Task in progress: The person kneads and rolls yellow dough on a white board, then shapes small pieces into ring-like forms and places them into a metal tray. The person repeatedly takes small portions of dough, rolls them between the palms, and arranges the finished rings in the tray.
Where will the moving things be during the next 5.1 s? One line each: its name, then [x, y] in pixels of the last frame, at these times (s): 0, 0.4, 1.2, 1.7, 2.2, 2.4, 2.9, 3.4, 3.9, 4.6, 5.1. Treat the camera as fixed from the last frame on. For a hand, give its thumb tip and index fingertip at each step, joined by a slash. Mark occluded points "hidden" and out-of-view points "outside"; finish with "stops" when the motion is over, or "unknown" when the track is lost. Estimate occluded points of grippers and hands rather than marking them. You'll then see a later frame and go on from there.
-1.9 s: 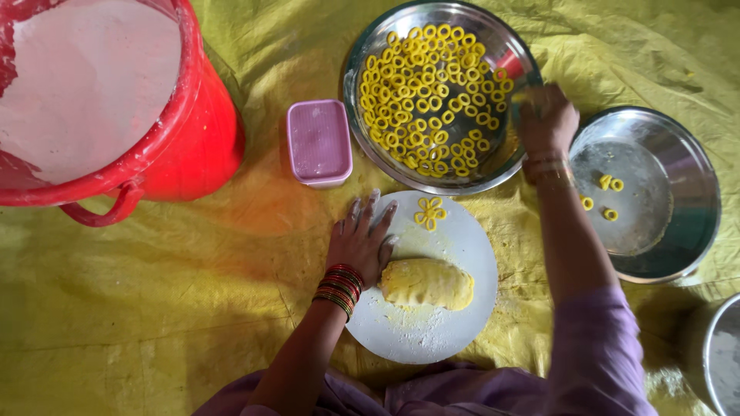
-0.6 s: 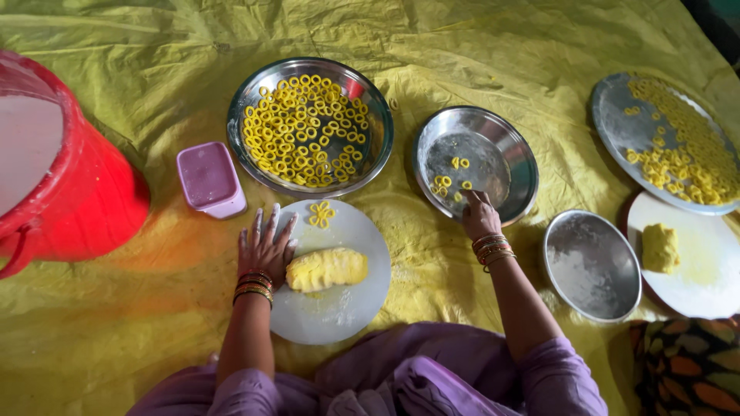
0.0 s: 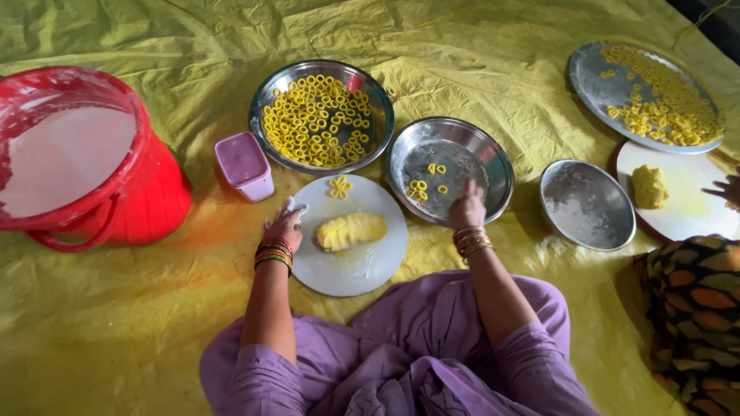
yellow dough lump: [350, 231] [350, 231] [341, 216] [344, 229] [348, 237] [350, 229] [346, 221] [351, 236] [350, 241] [343, 244] [345, 236]
left hand: [296, 227]/[305, 205] [300, 234]/[299, 220] [291, 251]/[278, 221] [291, 240]/[285, 220] [338, 223]/[316, 198] [346, 226]/[339, 220] [339, 216]/[332, 220] [335, 232]/[334, 221] [266, 213]/[265, 214] [281, 201]/[289, 203] [291, 203]/[290, 208]
right hand: [461, 201]/[466, 176] [466, 187]/[484, 170] [302, 226]/[323, 209] [305, 246]/[324, 208] [359, 230]/[360, 207] [352, 229]/[354, 216] [350, 213]/[356, 215] [352, 244]/[356, 224] [293, 246]/[309, 229] [296, 268]/[300, 237] [329, 226]/[346, 225]

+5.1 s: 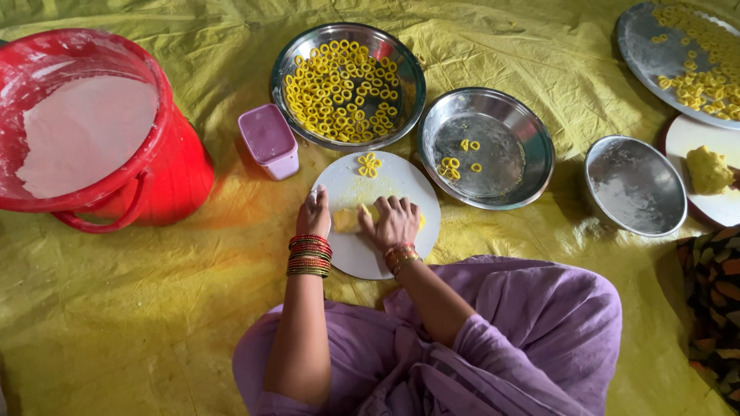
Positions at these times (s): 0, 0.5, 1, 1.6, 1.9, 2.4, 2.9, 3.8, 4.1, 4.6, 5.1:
yellow dough lump: [377, 220] [381, 201] [382, 219] [380, 212] [379, 210] [396, 193] [377, 220] [364, 187] [407, 178] [385, 244] [374, 196]
left hand: [320, 186]/[318, 190] [320, 182]/[317, 180] [325, 185]/[323, 186] [368, 191]/[334, 170] [371, 188]/[343, 168] [326, 162]/[353, 140] [300, 170]/[292, 169] [305, 210]/[302, 207] [316, 221]/[307, 210] [324, 226]/[309, 215] [305, 214]/[303, 216]
right hand: [362, 210]/[379, 209] [367, 172]/[387, 203] [380, 232]/[393, 208] [396, 198]/[400, 171] [384, 203]/[382, 172] [412, 171]/[403, 170] [362, 255]/[369, 203] [348, 174]/[356, 169] [404, 167]/[411, 154] [342, 260]/[352, 218] [327, 171]/[351, 128]

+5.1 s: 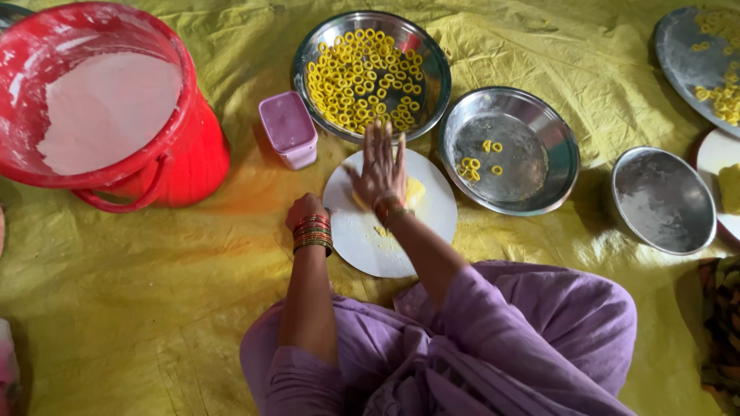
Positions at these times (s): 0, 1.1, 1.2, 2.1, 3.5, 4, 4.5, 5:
yellow dough lump: [388, 193] [397, 231] [403, 230] [401, 219] [398, 238] [411, 228] [408, 212] [419, 206]
left hand: [316, 206]/[313, 207] [382, 195]/[354, 173] [394, 194]/[361, 172] [348, 187]/[319, 168] [339, 184]/[317, 172] [340, 182]/[320, 164] [320, 200]/[299, 187] [345, 203]/[324, 182]
right hand: [342, 164]/[370, 121] [409, 215]/[394, 204] [410, 210]/[400, 218] [370, 234]/[390, 199] [369, 248]/[387, 212] [408, 197]/[404, 198] [379, 196]/[413, 168] [388, 198]/[414, 170]

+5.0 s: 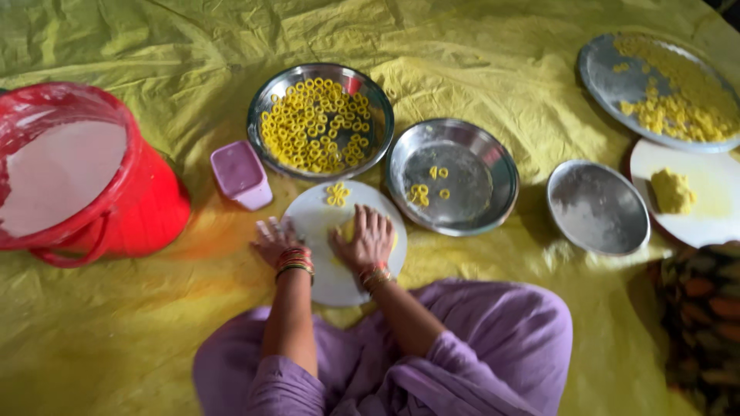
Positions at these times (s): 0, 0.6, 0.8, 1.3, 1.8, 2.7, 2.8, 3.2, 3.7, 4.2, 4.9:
yellow dough lump: [367, 237] [351, 240] stops
small bunch of yellow dough rings: [429, 188] [429, 188] [429, 188] [429, 188] [429, 188] [407, 195] [407, 199] [404, 200] [427, 197] [415, 197] hidden
left hand: [306, 236]/[287, 217] [389, 319]/[371, 316] [401, 337]/[385, 329] [347, 307]/[334, 289] [304, 238]/[299, 237] [304, 243]/[299, 242] [303, 243]/[297, 241] [304, 246]/[297, 243] [300, 246]/[294, 244] [300, 248]/[292, 245] [292, 265]/[265, 231]
right hand: [335, 230]/[360, 203] [408, 224]/[412, 219] [419, 229]/[422, 226] [400, 224]/[399, 224] [433, 207]/[433, 205] [406, 192]/[414, 188] [414, 188]/[417, 186] [415, 206]/[410, 191] [439, 190]/[438, 188] [420, 202]/[419, 195] [349, 250]/[354, 227]

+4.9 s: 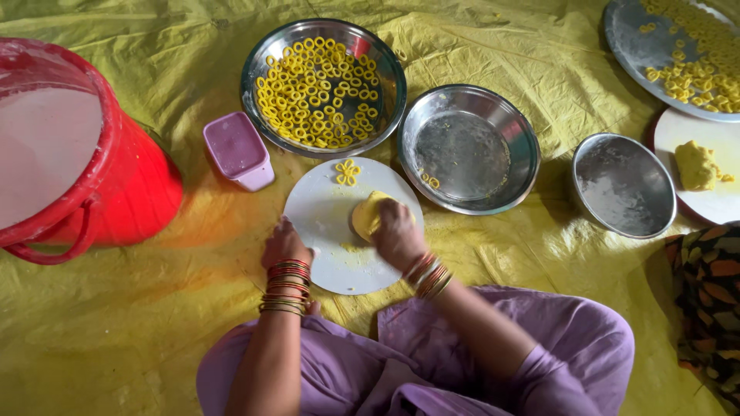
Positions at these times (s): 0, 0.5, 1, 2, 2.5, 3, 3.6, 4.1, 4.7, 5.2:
yellow dough lump: [379, 217] [381, 201] [374, 218] [368, 211] [365, 218] [362, 257] [373, 196] [400, 213] [383, 202] [377, 219]
left hand: [314, 249]/[280, 214] [299, 235]/[283, 214] [305, 241]/[284, 213] [303, 230]/[304, 232] [296, 228]/[299, 230] [296, 227]/[300, 228] [298, 232]/[291, 218] [296, 225]/[289, 213] [293, 226]/[295, 226] [297, 223]/[300, 226]
right hand: [376, 230]/[379, 204] [350, 200]/[367, 176] [341, 243]/[363, 205] [332, 202]/[356, 187] [338, 224]/[348, 191] [340, 275]/[353, 238] [352, 200]/[353, 172] [352, 251]/[378, 200] [328, 187]/[366, 143] [319, 229]/[360, 182]

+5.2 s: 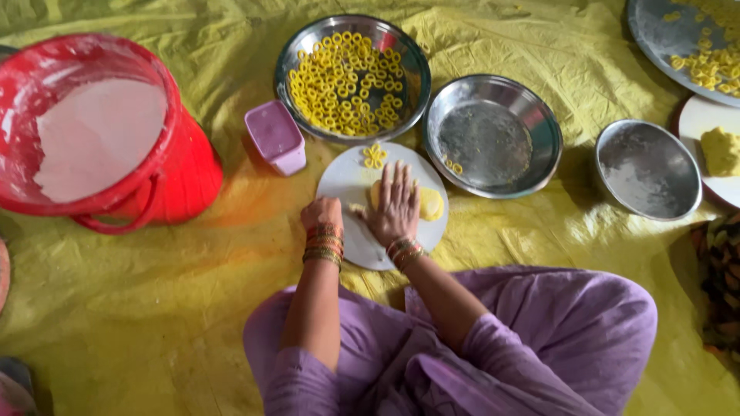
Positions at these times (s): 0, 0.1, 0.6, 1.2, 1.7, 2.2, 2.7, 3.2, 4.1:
yellow dough lump: [406, 201] [402, 211] [402, 205] [404, 197] [402, 203] [398, 223] [393, 222] [397, 209] [386, 244]
left hand: [327, 209]/[330, 212] [330, 211]/[330, 212] [402, 194]/[394, 162] [409, 173]/[396, 140] [361, 227]/[333, 185] [322, 239]/[327, 191] [326, 239]/[326, 218] [330, 245]/[326, 208] [382, 213]/[359, 187]
right hand: [352, 210]/[390, 165] [346, 231]/[380, 188] [411, 193]/[418, 165] [411, 180]/[422, 153] [406, 176]/[412, 156] [373, 216]/[396, 183] [350, 219]/[381, 174] [366, 193]/[402, 153] [409, 236]/[408, 208]

